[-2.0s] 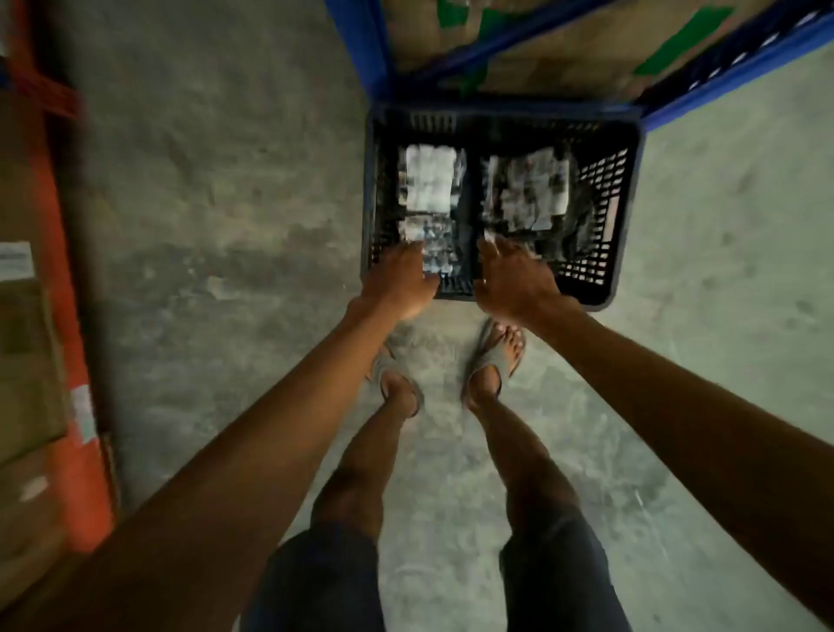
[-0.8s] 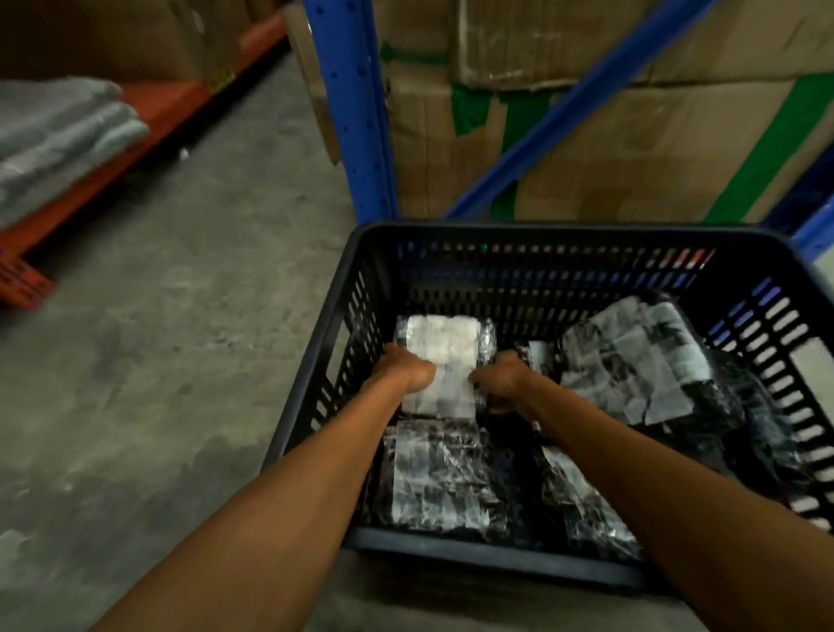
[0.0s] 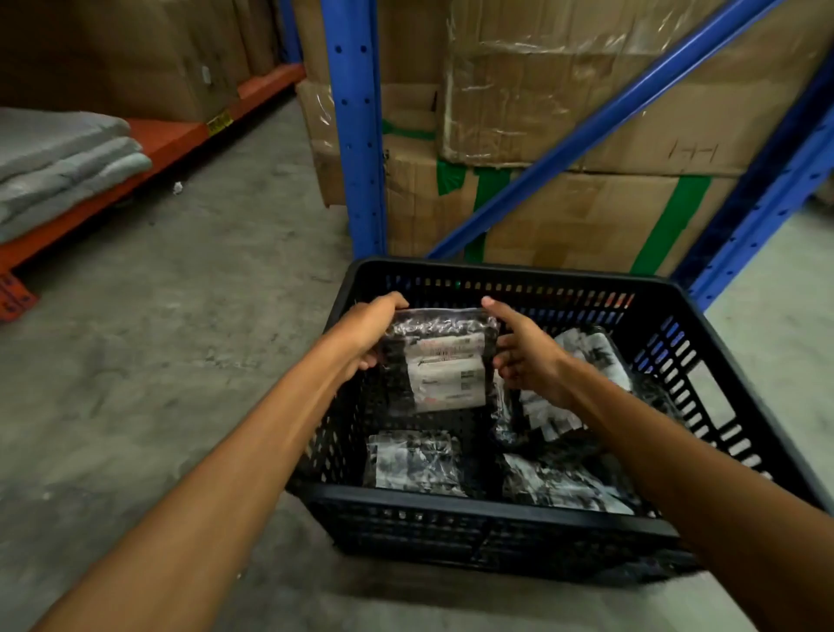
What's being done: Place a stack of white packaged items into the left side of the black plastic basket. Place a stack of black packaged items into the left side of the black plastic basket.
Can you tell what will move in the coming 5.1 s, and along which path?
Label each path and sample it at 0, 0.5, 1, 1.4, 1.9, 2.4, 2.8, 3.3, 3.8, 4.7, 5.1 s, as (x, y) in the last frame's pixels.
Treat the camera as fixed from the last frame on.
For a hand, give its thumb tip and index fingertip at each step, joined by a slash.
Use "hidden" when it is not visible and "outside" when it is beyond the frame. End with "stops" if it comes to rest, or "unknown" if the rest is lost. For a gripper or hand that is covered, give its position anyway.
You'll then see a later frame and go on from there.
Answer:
black parcel with white tape and label: (440, 361) (447, 352) (439, 374) (439, 369) (444, 385) (444, 385) (444, 385) (444, 385) (444, 385) (444, 385) hidden
black parcel with QR-code label: (416, 465) (416, 465) (416, 465) (416, 465) (416, 465) (416, 465) (429, 465) (461, 364) (450, 352) (440, 373) (462, 385)
left hand: (406, 299)/(403, 327) (423, 323)/(386, 318) (425, 388)/(408, 374) (420, 391)/(402, 364) (387, 423)/(379, 407) (383, 506)/(363, 504) (386, 485)/(389, 478) (429, 311)/(415, 326) (427, 350)/(401, 325) (432, 373)/(394, 344) (568, 434)/(540, 384)
right hand: (481, 303)/(482, 348) (470, 330)/(474, 360) (448, 395)/(453, 394) (443, 393)/(459, 392) (450, 429)/(458, 397) (462, 499)/(444, 459) (467, 506)/(446, 476) (496, 327)/(475, 346) (449, 373)/(466, 342) (458, 376)/(453, 381) (604, 423)/(556, 359)

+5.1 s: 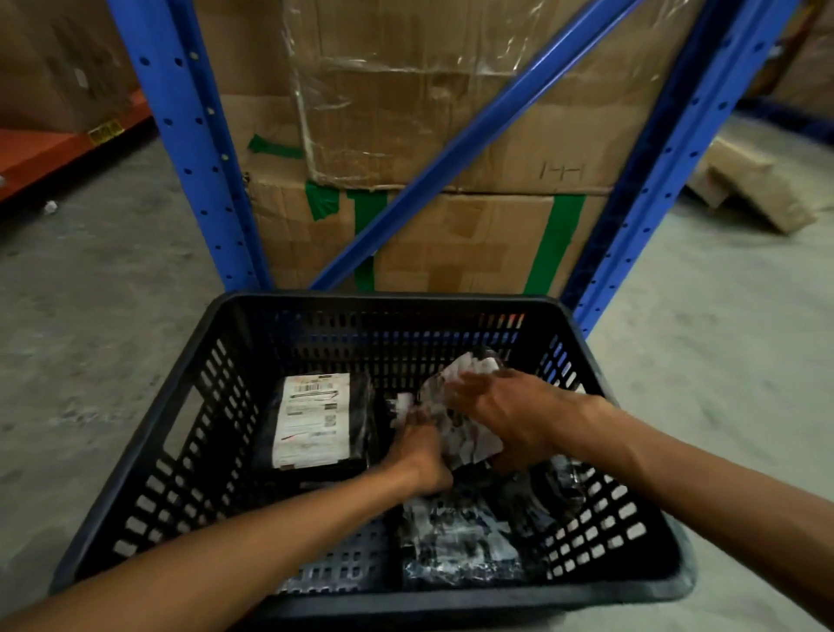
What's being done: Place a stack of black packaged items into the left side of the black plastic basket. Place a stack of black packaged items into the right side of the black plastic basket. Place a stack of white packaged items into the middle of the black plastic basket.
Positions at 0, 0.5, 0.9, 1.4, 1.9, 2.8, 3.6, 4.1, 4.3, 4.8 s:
black parcel with large handwritten label: (465, 408) (470, 404) (446, 398) (339, 368) (321, 395) (318, 403) stops
black parcel with overlapping white labels: (403, 412) (403, 412) (403, 412) (403, 412) (403, 412) (403, 412) (440, 431) (483, 408) (482, 392) (441, 391)
left hand: (463, 471)/(440, 415) (480, 490)/(426, 407) (399, 365)/(402, 364) (289, 346)/(294, 350) (280, 373)/(285, 390) (441, 402)/(432, 402) (411, 437)/(395, 427) (448, 425)/(430, 411) (447, 447)/(423, 369) (402, 301)/(394, 327)
right hand: (487, 463)/(444, 393) (503, 434)/(458, 410) (458, 341)/(443, 333) (360, 330)/(369, 316) (337, 386)/(354, 349) (474, 413)/(464, 412) (453, 432)/(466, 425) (479, 357)/(474, 358) (503, 353)/(496, 353) (494, 307)/(478, 358)

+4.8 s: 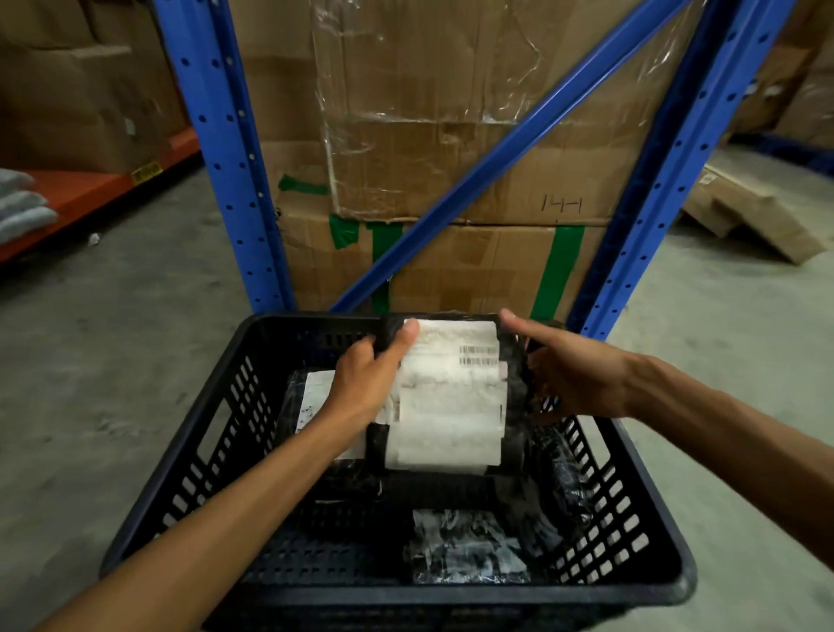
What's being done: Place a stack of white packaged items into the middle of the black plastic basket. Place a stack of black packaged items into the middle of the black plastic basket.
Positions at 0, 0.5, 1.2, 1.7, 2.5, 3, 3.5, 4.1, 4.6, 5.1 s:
black parcel with overlapping white labels: (448, 395) (468, 423) (457, 442) (460, 470) stops
black parcel with crinkled scribbled label: (467, 547) (467, 547) (467, 547) (467, 547) (480, 539) (458, 447) (468, 396) (450, 433) (458, 441) (458, 441)
left hand: (414, 318)/(406, 344) (441, 395)/(423, 387) (432, 445)/(398, 410) (420, 485)/(439, 436) (426, 552)/(438, 547) (395, 366)/(432, 400) (450, 370)/(422, 379) (429, 423)/(412, 421) (515, 527)/(501, 504) (565, 549)/(533, 524)
right hand: (497, 324)/(484, 372) (491, 413)/(489, 394) (467, 453)/(496, 418) (502, 482)/(474, 449) (542, 516)/(493, 513) (519, 372)/(499, 379) (479, 394)/(500, 359) (459, 430)/(487, 405) (547, 459)/(521, 439) (546, 484)/(529, 464)

